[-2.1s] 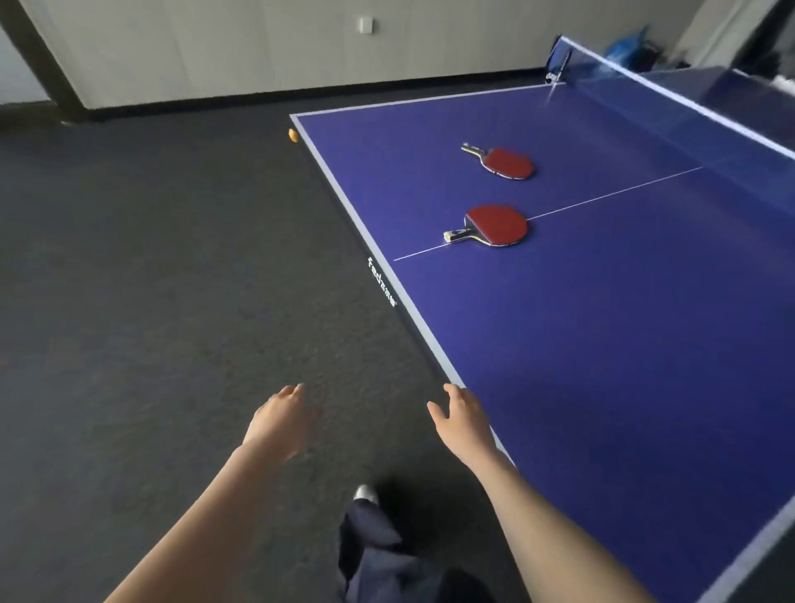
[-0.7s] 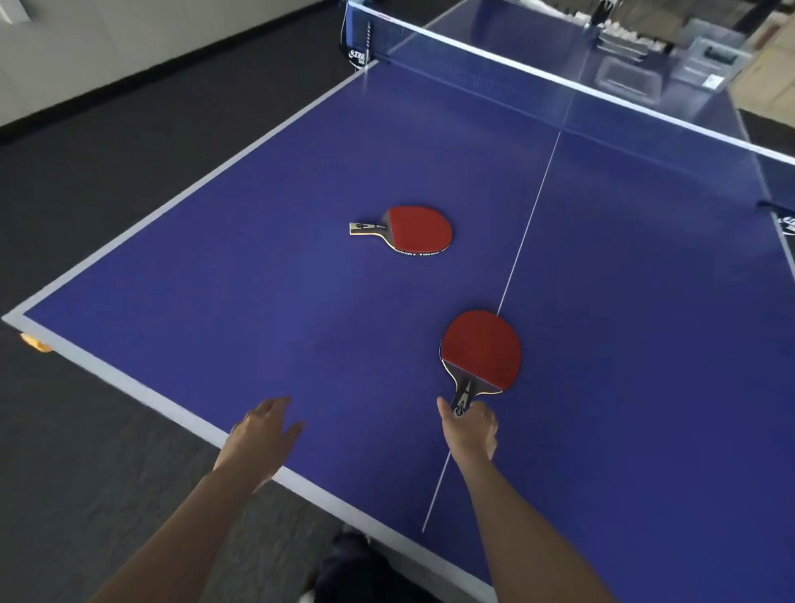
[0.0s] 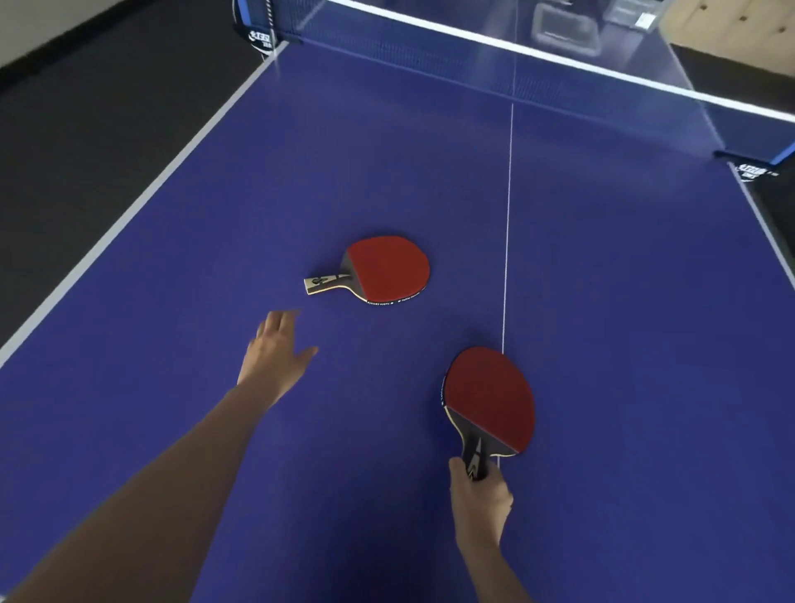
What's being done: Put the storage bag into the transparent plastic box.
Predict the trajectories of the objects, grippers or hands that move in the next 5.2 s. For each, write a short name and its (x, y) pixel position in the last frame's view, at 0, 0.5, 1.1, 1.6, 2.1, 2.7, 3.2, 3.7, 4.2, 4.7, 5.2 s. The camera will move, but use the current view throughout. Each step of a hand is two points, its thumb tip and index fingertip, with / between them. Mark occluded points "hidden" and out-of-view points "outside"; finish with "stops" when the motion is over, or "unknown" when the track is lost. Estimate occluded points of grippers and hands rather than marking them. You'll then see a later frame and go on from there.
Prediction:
red table tennis racket: (487, 405) (489, 396) (480, 412) (419, 407) (361, 389) (352, 389) (455, 453) outside outside outside outside
red table tennis racket: (381, 271) (382, 270) (356, 355) (344, 391) (345, 397) (348, 395) hidden hidden hidden hidden hidden
left hand: (314, 341)/(295, 306) (334, 291)/(326, 281) (347, 422)/(333, 428) (345, 448)/(342, 472) (325, 431)/(353, 459) (343, 441)/(333, 445) (430, 513)/(417, 502) outside outside outside outside
right hand: (456, 465)/(456, 476) (449, 449)/(449, 459) (440, 482)/(443, 498) (386, 482)/(393, 496) (327, 460)/(344, 472) (391, 446)/(406, 436) (473, 503)/(503, 502) outside outside outside outside

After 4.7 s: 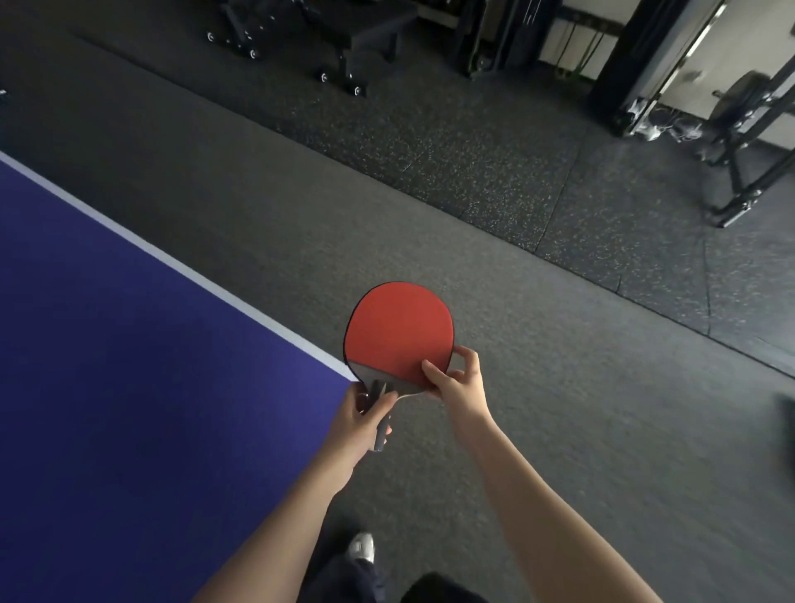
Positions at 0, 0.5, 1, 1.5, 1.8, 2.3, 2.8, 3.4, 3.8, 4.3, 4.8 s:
red table tennis racket: (397, 341) (415, 228) (360, 169) (276, 98) (237, 67) (177, 36) (75, 6) outside outside outside outside
left hand: (394, 394)/(383, 398) (425, 251)/(415, 258) (378, 181)/(372, 190) (291, 102)/(286, 111) (253, 73)/(248, 80) (191, 35)/(186, 44) (88, 3)/(84, 16) outside outside outside outside
right hand: (423, 363)/(443, 350) (439, 232)/(451, 226) (383, 167)/(388, 162) (293, 92)/(299, 89) (255, 63)/(260, 60) (191, 23)/(195, 23) outside outside outside outside outside

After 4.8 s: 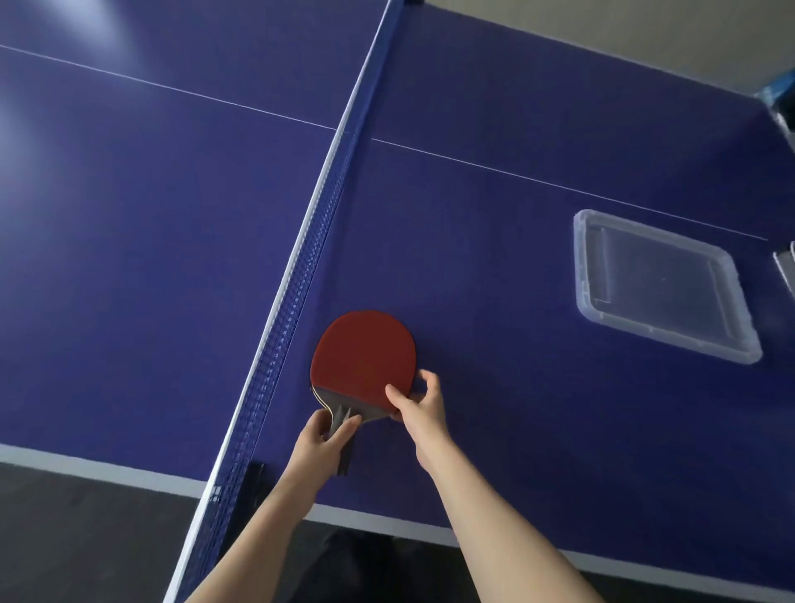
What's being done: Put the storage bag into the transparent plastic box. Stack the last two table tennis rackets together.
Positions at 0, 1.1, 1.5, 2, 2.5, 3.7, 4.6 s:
grey zippered storage bag with white piping: (786, 265) (786, 265) (786, 265) (786, 265) (786, 265) (786, 265) outside
left hand: (357, 414)/(349, 423) (351, 429)/(320, 419) (417, 430)/(396, 389) (715, 569)/(688, 495) outside outside outside/(772, 299)
right hand: (386, 386)/(410, 371) (393, 405)/(418, 385) (484, 435)/(502, 409) outside outside outside outside

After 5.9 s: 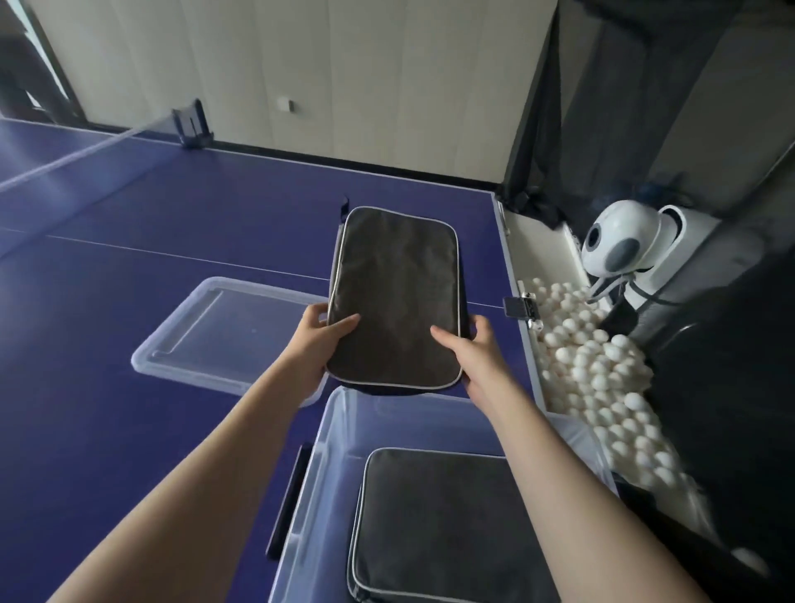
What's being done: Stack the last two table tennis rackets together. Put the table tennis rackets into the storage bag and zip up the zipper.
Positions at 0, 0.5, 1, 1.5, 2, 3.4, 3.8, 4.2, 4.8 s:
grey zippered storage bag with white piping: (396, 300) (197, 392) outside outside outside outside outside outside outside
left hand: (353, 320)/(338, 310) (132, 445)/(119, 426) outside outside outside outside outside outside outside
right hand: (425, 330)/(449, 319) (248, 416)/(281, 389) outside outside outside outside outside outside outside

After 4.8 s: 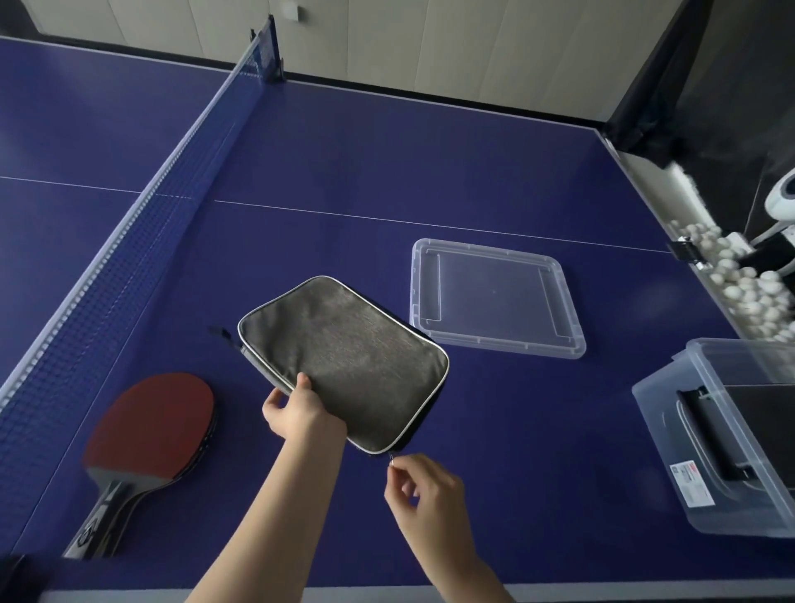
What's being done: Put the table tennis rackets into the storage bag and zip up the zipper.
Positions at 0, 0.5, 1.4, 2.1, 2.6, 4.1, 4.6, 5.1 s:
red table tennis racket: (147, 435) (147, 435) (147, 435) (147, 435) (147, 435) (105, 420) (179, 395) (434, 418)
grey zippered storage bag with white piping: (344, 362) (344, 377) (413, 390) (387, 450) stops
left hand: (303, 373)/(286, 385) (302, 382)/(288, 379) (430, 393)/(415, 372) (282, 463)/(280, 445) (304, 462)/(273, 423) (136, 435)/(112, 427) (213, 408)/(197, 397) (391, 434)/(375, 417)
right hand: (391, 474)/(389, 475) (452, 422)/(448, 434) (437, 403)/(431, 417) (494, 460)/(502, 475) (480, 465)/(495, 439) (185, 437)/(216, 418) (275, 415)/(298, 395) (455, 430)/(468, 415)

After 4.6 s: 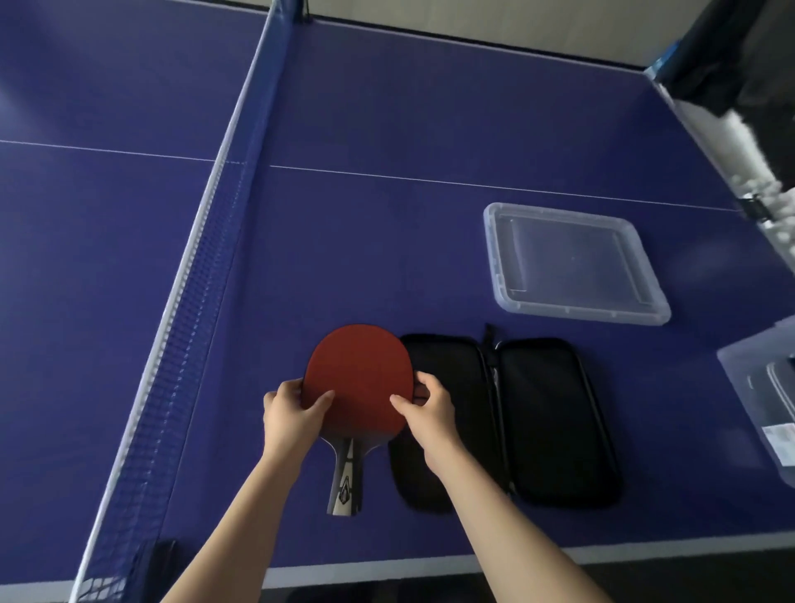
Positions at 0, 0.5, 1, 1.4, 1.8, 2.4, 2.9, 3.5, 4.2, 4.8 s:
red table tennis racket: (358, 389) (624, 403) (669, 390) (700, 388) (760, 389) (760, 389) (760, 389) hidden hidden hidden
grey zippered storage bag with white piping: (503, 421) (503, 421) (503, 421) (503, 421) (499, 423) (543, 420) (586, 415) (561, 419) (568, 422) (561, 415)
left hand: (335, 392)/(311, 380) (508, 409)/(483, 393) (523, 412)/(496, 395) (525, 411)/(496, 392) (426, 425)/(390, 411) (481, 458)/(479, 423) (566, 466)/(554, 423) (529, 402)/(488, 399) (555, 403)/(518, 398) (540, 388)/(495, 368)
right hand: (399, 396)/(413, 374) (570, 404)/(576, 388) (584, 397)/(589, 384) (584, 400)/(590, 387) (610, 433)/(617, 419) (564, 419)/(561, 408) (586, 405)/(592, 403) (601, 418)/(598, 410) (605, 426)/(593, 409) (600, 403)/(592, 385)

